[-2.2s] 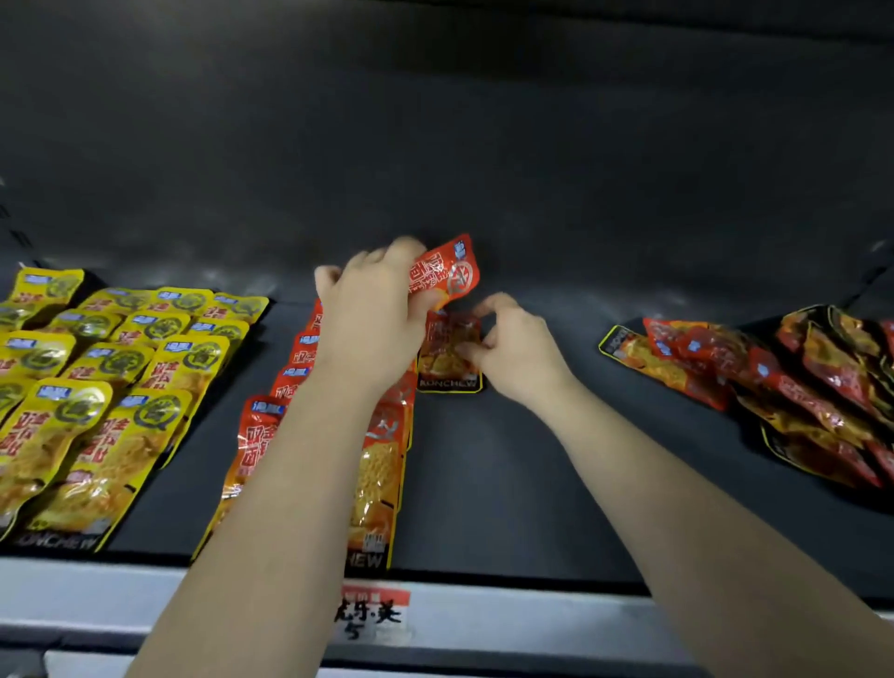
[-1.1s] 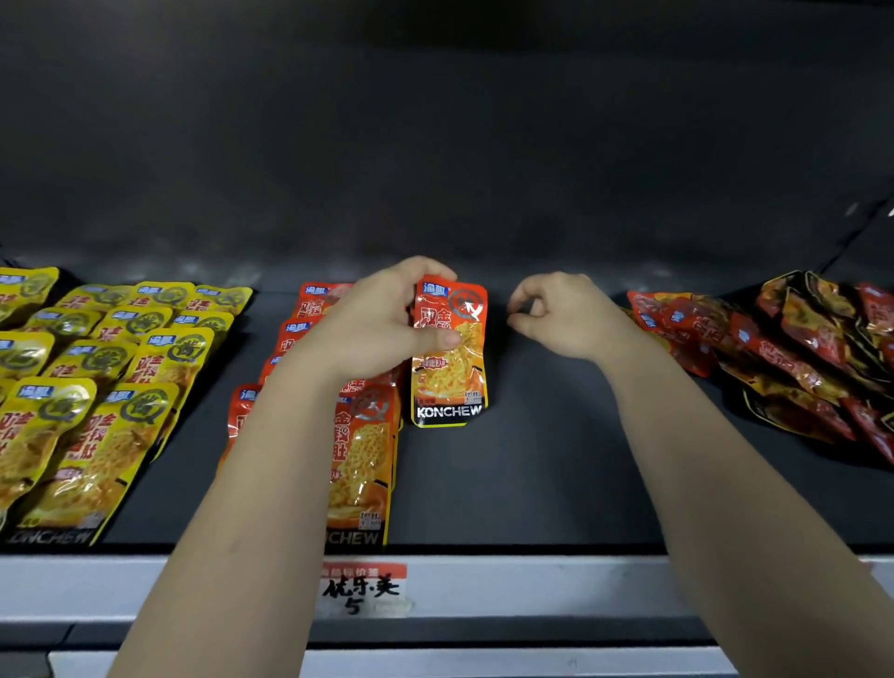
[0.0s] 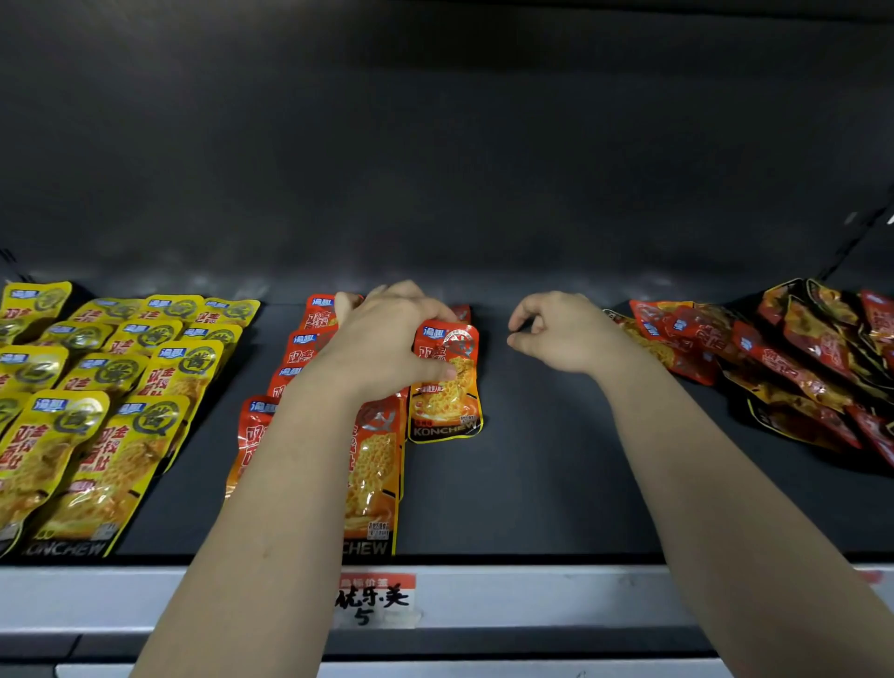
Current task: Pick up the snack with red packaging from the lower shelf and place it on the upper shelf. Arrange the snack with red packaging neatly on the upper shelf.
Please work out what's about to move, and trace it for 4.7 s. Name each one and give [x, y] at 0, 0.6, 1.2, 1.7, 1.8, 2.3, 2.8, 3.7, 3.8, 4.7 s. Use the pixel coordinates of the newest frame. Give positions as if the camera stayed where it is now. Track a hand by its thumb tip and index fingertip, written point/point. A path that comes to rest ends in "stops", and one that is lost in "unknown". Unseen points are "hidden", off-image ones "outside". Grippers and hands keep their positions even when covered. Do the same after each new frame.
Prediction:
red snack packet: [668, 354] [668, 354] [668, 354] [668, 354] [668, 354] [668, 354] [674, 357] [779, 263] [783, 263] [754, 277]
red snack packet: [687, 326] [687, 326] [687, 326] [687, 326] [687, 326] [687, 326] [719, 332] [776, 342] [776, 342] [677, 290]
left hand: [462, 368]/[459, 312] [434, 326]/[431, 288] [430, 319]/[428, 289] [460, 305]/[459, 288] [467, 307]/[468, 288] [617, 325]/[602, 305] [656, 339]/[612, 304] [706, 288]/[710, 280] [699, 288]/[699, 295] [639, 291]/[606, 256]
right hand: [507, 335]/[508, 328] [507, 339]/[510, 329] [528, 334]/[525, 324] [556, 345]/[548, 335] [578, 344]/[569, 335] [692, 322]/[671, 317] [718, 314]/[694, 308] [739, 250]/[708, 267] [740, 250]/[717, 260] [726, 265]/[728, 272]

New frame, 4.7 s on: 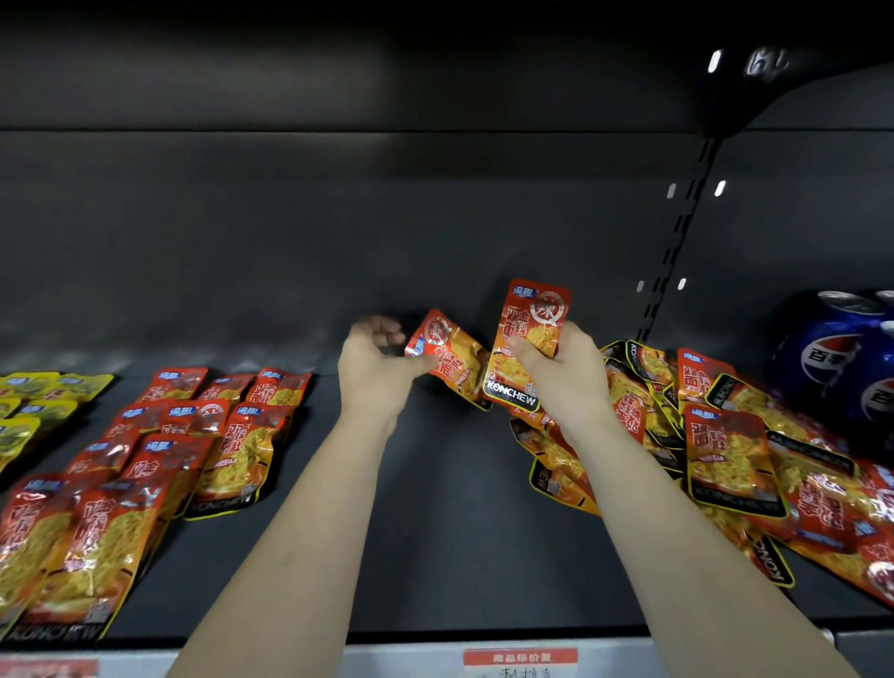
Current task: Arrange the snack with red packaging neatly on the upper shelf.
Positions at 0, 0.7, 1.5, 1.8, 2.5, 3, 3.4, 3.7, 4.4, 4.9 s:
red snack packet: [525, 345] [507, 363] [489, 370] [442, 368] [378, 395] [374, 401] [375, 400] [373, 397] [165, 542] [170, 545]
red snack packet: [454, 359] [451, 353] [432, 370] [368, 391] [229, 484] [228, 494] [235, 496] [236, 496] [233, 466] [231, 447]
left hand: [441, 359]/[406, 328] [463, 363]/[457, 347] [443, 367]/[436, 346] [378, 389]/[367, 366] [231, 469]/[199, 408] [226, 475]/[196, 420] [226, 482]/[197, 432] [210, 476]/[181, 431] [135, 458]/[117, 426] [148, 462]/[131, 428]
right hand: [513, 333]/[526, 338] [497, 355]/[501, 346] [487, 354]/[491, 344] [438, 355]/[439, 349] [382, 381]/[387, 374] [375, 383]/[383, 375] [376, 385]/[385, 374] [375, 387]/[381, 375] [203, 485]/[203, 450] [201, 501]/[200, 463]

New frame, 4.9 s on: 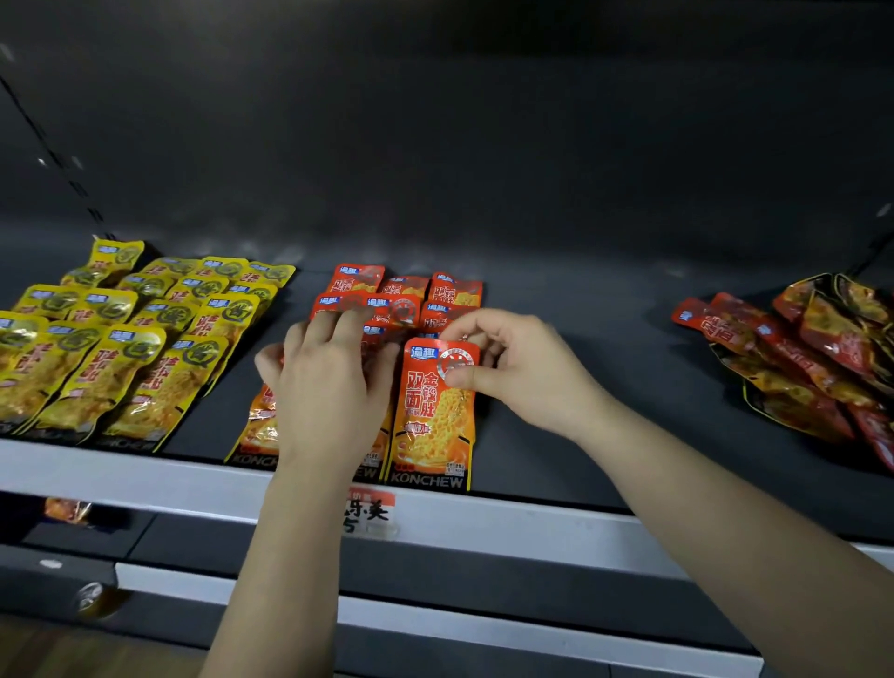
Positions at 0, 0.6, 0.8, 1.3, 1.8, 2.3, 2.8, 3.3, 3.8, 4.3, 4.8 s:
red snack packet: [724, 328] [724, 328] [724, 328] [724, 328] [724, 328] [732, 334] [766, 264] [826, 228] [802, 237] [783, 246] [785, 248]
red snack packet: [754, 320] [754, 320] [754, 320] [754, 320] [754, 320] [754, 320] [754, 320] [823, 373] [739, 310] [722, 293] [699, 267]
left hand: [387, 341]/[365, 309] [393, 348]/[375, 321] [396, 353]/[381, 326] [496, 313]/[483, 282] [692, 285]/[680, 264] [712, 314]/[689, 301] [770, 228]/[771, 190] [814, 352]/[764, 351] [693, 269]/[699, 255] [739, 297]/[718, 257] [711, 281]/[698, 242]
right hand: [442, 380]/[440, 346] [438, 389]/[469, 365] [446, 376]/[468, 366] [597, 322]/[601, 323] [739, 297]/[725, 300] [754, 301]/[738, 290] [745, 286]/[745, 263] [822, 236]/[827, 230] [806, 244]/[806, 237] [787, 253]/[789, 244] [767, 271]/[785, 246]

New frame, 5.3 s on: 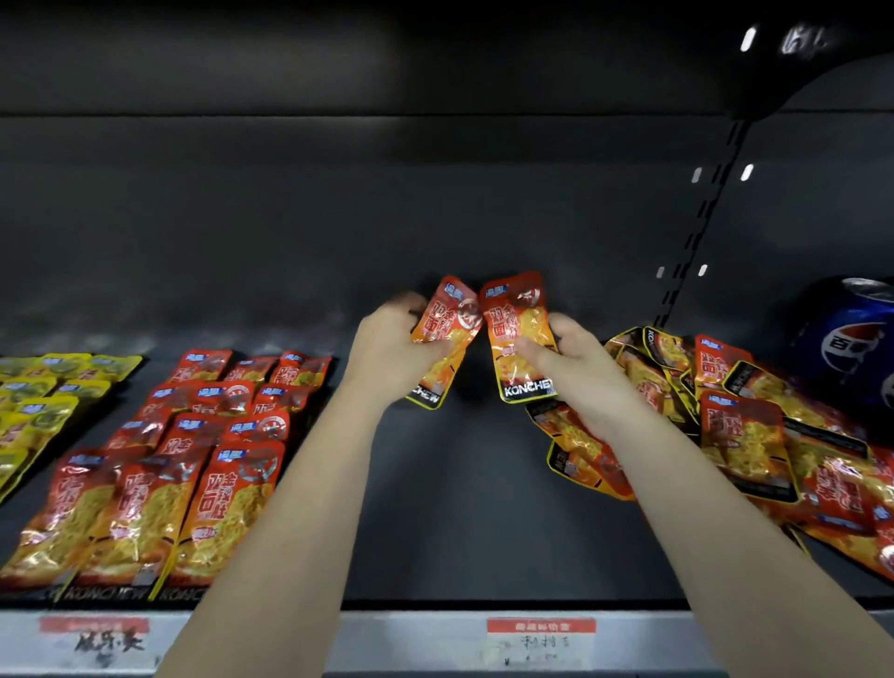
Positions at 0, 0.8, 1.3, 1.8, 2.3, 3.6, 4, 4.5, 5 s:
red snack packet: [521, 337] [361, 378] [350, 391] [347, 390] [345, 392] hidden [355, 365] stops
red snack packet: [443, 341] [289, 330] [300, 334] [303, 331] [300, 330] [331, 416] [336, 423] stops
left hand: [448, 345]/[440, 325] [274, 329]/[283, 297] [286, 331]/[295, 310] [290, 329]/[298, 306] [289, 328]/[296, 303] [336, 403]/[328, 365] [341, 411]/[337, 360] [343, 415]/[342, 357] [339, 416]/[344, 352]
right hand: [515, 340]/[514, 331] [368, 370]/[373, 366] [347, 372]/[381, 333] [347, 375]/[376, 341] [345, 376]/[380, 348] [421, 388]/[427, 376] stops

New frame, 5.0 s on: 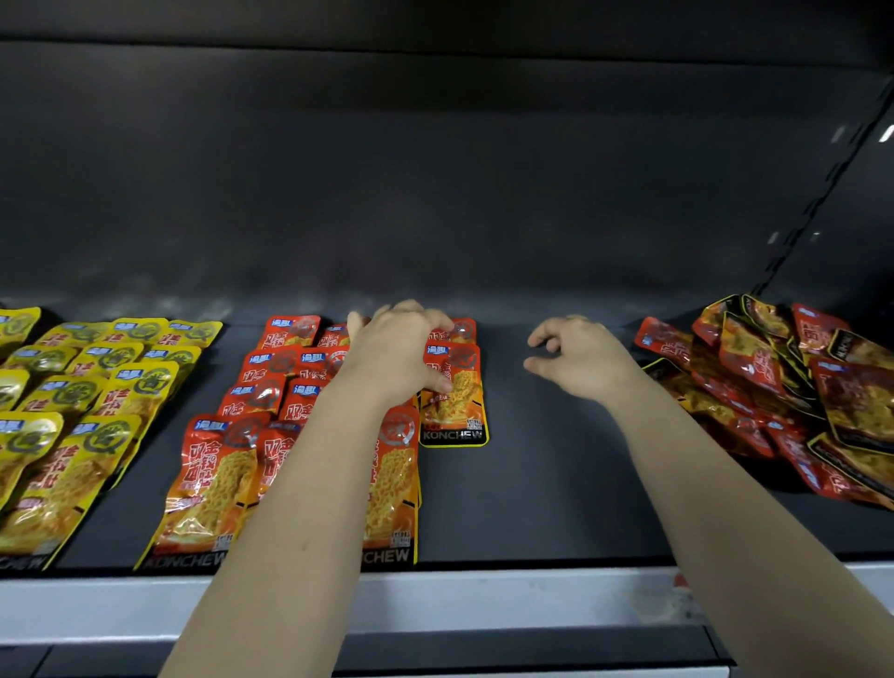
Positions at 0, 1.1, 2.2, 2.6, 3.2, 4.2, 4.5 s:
red snack packet: [675, 345] [677, 354] [688, 318] [721, 289] [725, 290] [601, 323] [527, 345]
red snack packet: [694, 396] [694, 396] [694, 396] [692, 392] [650, 325] [511, 294] [425, 275]
left hand: [455, 383]/[451, 318] [703, 378]/[687, 364] [686, 276]/[695, 283] [690, 389]/[655, 348] [636, 342]/[615, 315] [520, 307]/[521, 271] [423, 282]/[414, 285]
right hand: [526, 360]/[529, 344] [694, 339]/[682, 333] [721, 328]/[740, 320] [753, 302]/[770, 301] [751, 304]/[768, 302] [607, 303]/[613, 308] [526, 324]/[523, 316]

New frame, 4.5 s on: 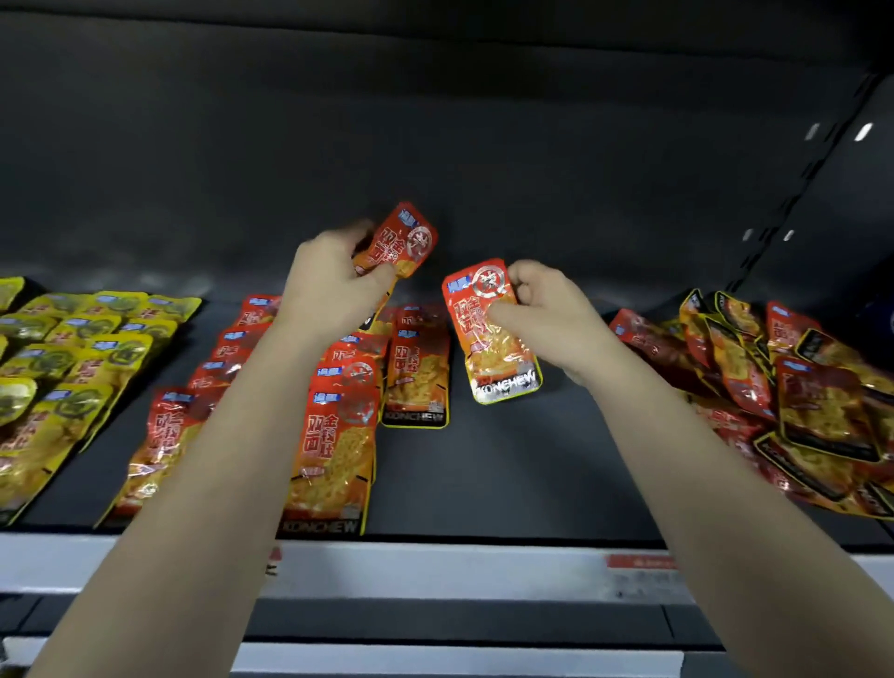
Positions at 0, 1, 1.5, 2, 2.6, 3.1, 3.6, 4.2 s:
red snack packet: [492, 331] [424, 400] [422, 407] [418, 409] [419, 411] [419, 411] [419, 411] hidden
red snack packet: [390, 259] [350, 288] [364, 291] [369, 293] [367, 290] [363, 287] [377, 328] [403, 456]
left hand: [388, 265]/[379, 268] [370, 290]/[365, 271] [384, 293]/[373, 268] [385, 297]/[376, 276] [383, 293]/[373, 270] [378, 291]/[368, 270] [389, 324]/[382, 251] [422, 444]/[435, 381]
right hand: [488, 311]/[487, 303] [424, 382]/[428, 342] [421, 392]/[432, 339] [416, 393]/[440, 352] [441, 360]/[466, 360] [498, 354]/[507, 353] [508, 361]/[518, 354] [506, 361]/[515, 354]

